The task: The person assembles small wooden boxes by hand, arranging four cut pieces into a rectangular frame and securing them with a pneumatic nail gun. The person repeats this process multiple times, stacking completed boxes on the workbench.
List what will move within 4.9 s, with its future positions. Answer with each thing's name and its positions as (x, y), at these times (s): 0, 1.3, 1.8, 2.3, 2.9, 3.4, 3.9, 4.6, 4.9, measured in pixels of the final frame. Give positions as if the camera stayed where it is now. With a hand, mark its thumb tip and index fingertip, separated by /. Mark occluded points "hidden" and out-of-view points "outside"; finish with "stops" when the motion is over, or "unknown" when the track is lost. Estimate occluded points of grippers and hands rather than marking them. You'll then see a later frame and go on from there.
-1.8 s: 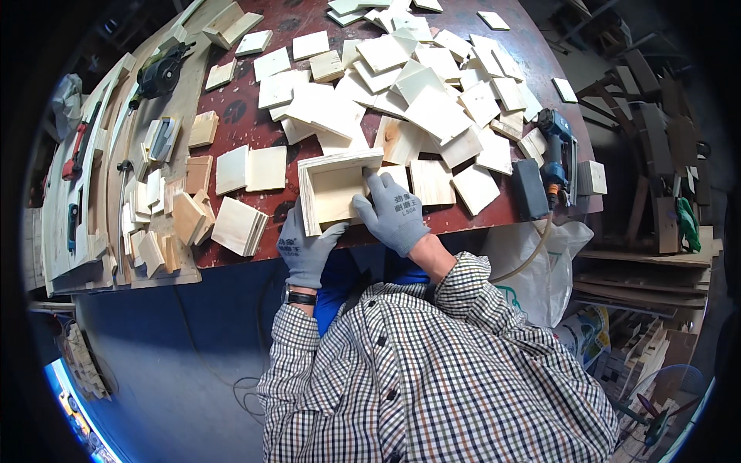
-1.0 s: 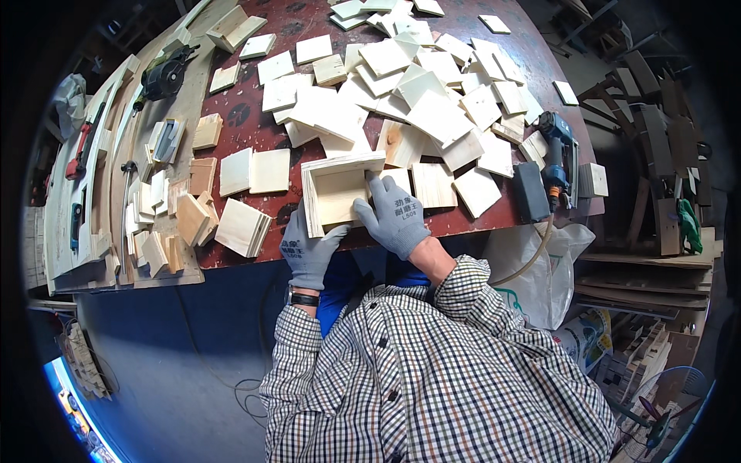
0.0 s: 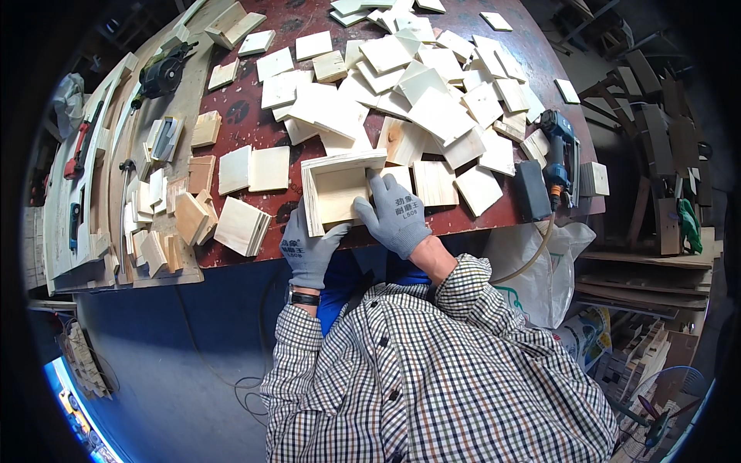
partly assembled wooden box: (339, 191) (340, 191) (338, 191) (331, 190) (325, 182) (323, 181) (326, 182) stops
left hand: (349, 226)/(310, 197) (349, 225)/(313, 200) (347, 224)/(313, 203) (344, 227)/(309, 205) (332, 220)/(298, 200) (332, 219)/(298, 197) (333, 220)/(300, 200) (336, 217)/(299, 198) (344, 218)/(307, 199)
right hand: (360, 200)/(375, 179) (360, 201)/(375, 179) (364, 197)/(374, 184) (361, 204)/(370, 192) (355, 202)/(362, 180) (355, 202)/(362, 183) (353, 209)/(363, 183) (356, 218)/(364, 179) (362, 217)/(369, 182)

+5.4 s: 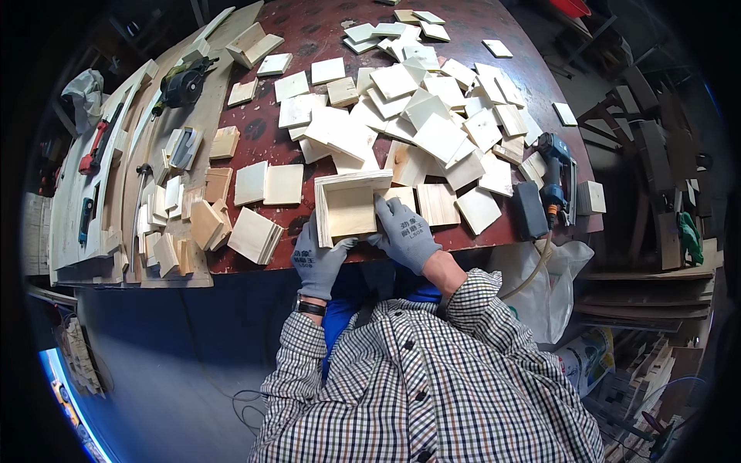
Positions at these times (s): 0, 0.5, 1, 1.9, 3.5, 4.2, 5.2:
partly assembled wooden box: (348, 207) (353, 206) (350, 206) (337, 198) (347, 208) (361, 199) (370, 196)
left hand: (356, 238)/(325, 217) (359, 235)/(325, 211) (361, 238)/(325, 211) (331, 232)/(298, 210) (356, 237)/(322, 216) (363, 235)/(324, 203) (369, 228)/(327, 192)
right hand: (374, 237)/(380, 198) (377, 237)/(382, 200) (377, 223)/(382, 205) (358, 223)/(363, 206) (539, 167)/(556, 174) (547, 162)/(559, 166) (433, 142)/(441, 137)

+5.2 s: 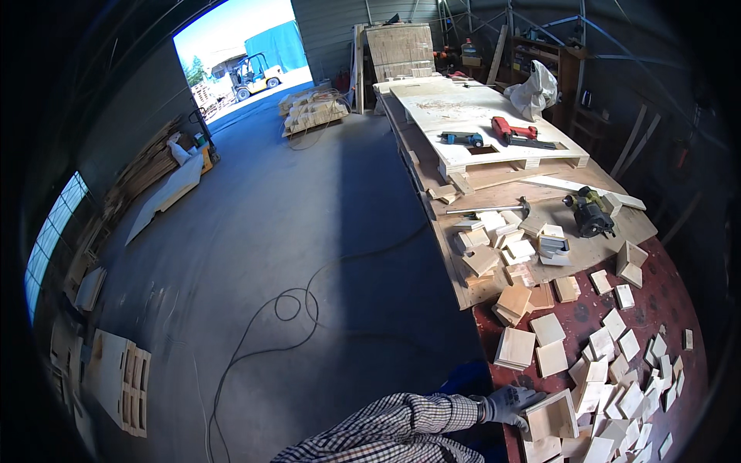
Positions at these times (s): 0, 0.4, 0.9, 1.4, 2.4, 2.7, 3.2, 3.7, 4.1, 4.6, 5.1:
blue pneumatic nail gun: hidden hidden hidden hidden outside outside outside outside (556, 454) stops
partly assembled wooden box: (549, 424) (549, 428) (544, 416) (541, 407) (542, 413) stops
right hand: (586, 447)/(589, 450) outside unknown

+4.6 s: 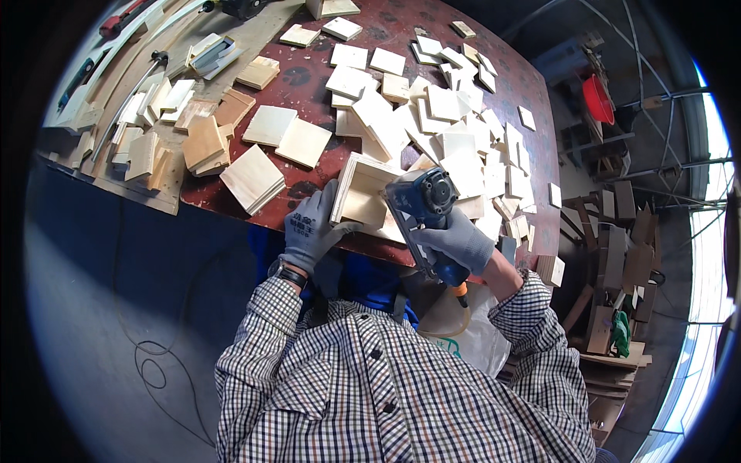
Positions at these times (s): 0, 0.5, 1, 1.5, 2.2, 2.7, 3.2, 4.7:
blue pneumatic nail gun: (424, 214) (427, 211) (427, 208) (426, 204) (417, 199) stops

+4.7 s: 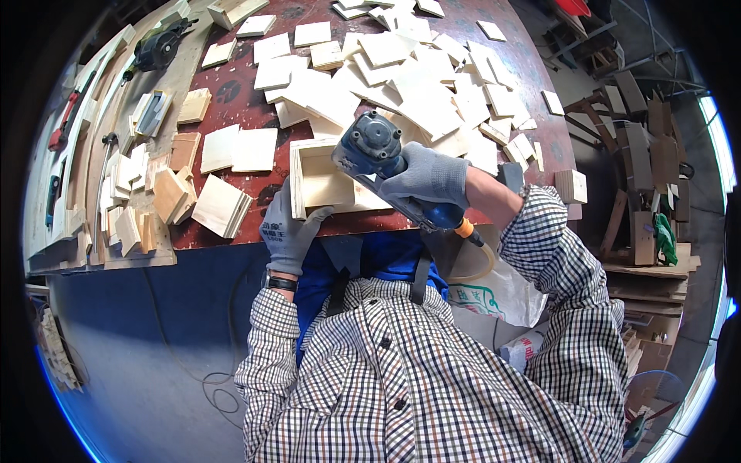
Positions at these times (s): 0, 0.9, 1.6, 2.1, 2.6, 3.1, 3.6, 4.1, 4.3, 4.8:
blue pneumatic nail gun: (382, 162) (391, 162) (389, 162) (388, 162) (390, 161) (389, 159) (398, 162) stops
right hand: (383, 195)/(388, 189) (388, 192)/(389, 185) (387, 192)/(391, 185) (387, 192)/(390, 186) (389, 193)/(391, 184) (388, 192)/(387, 183) (397, 189)/(396, 185) (393, 191)/(395, 186) (393, 185)/(391, 173) (391, 184)/(389, 176)

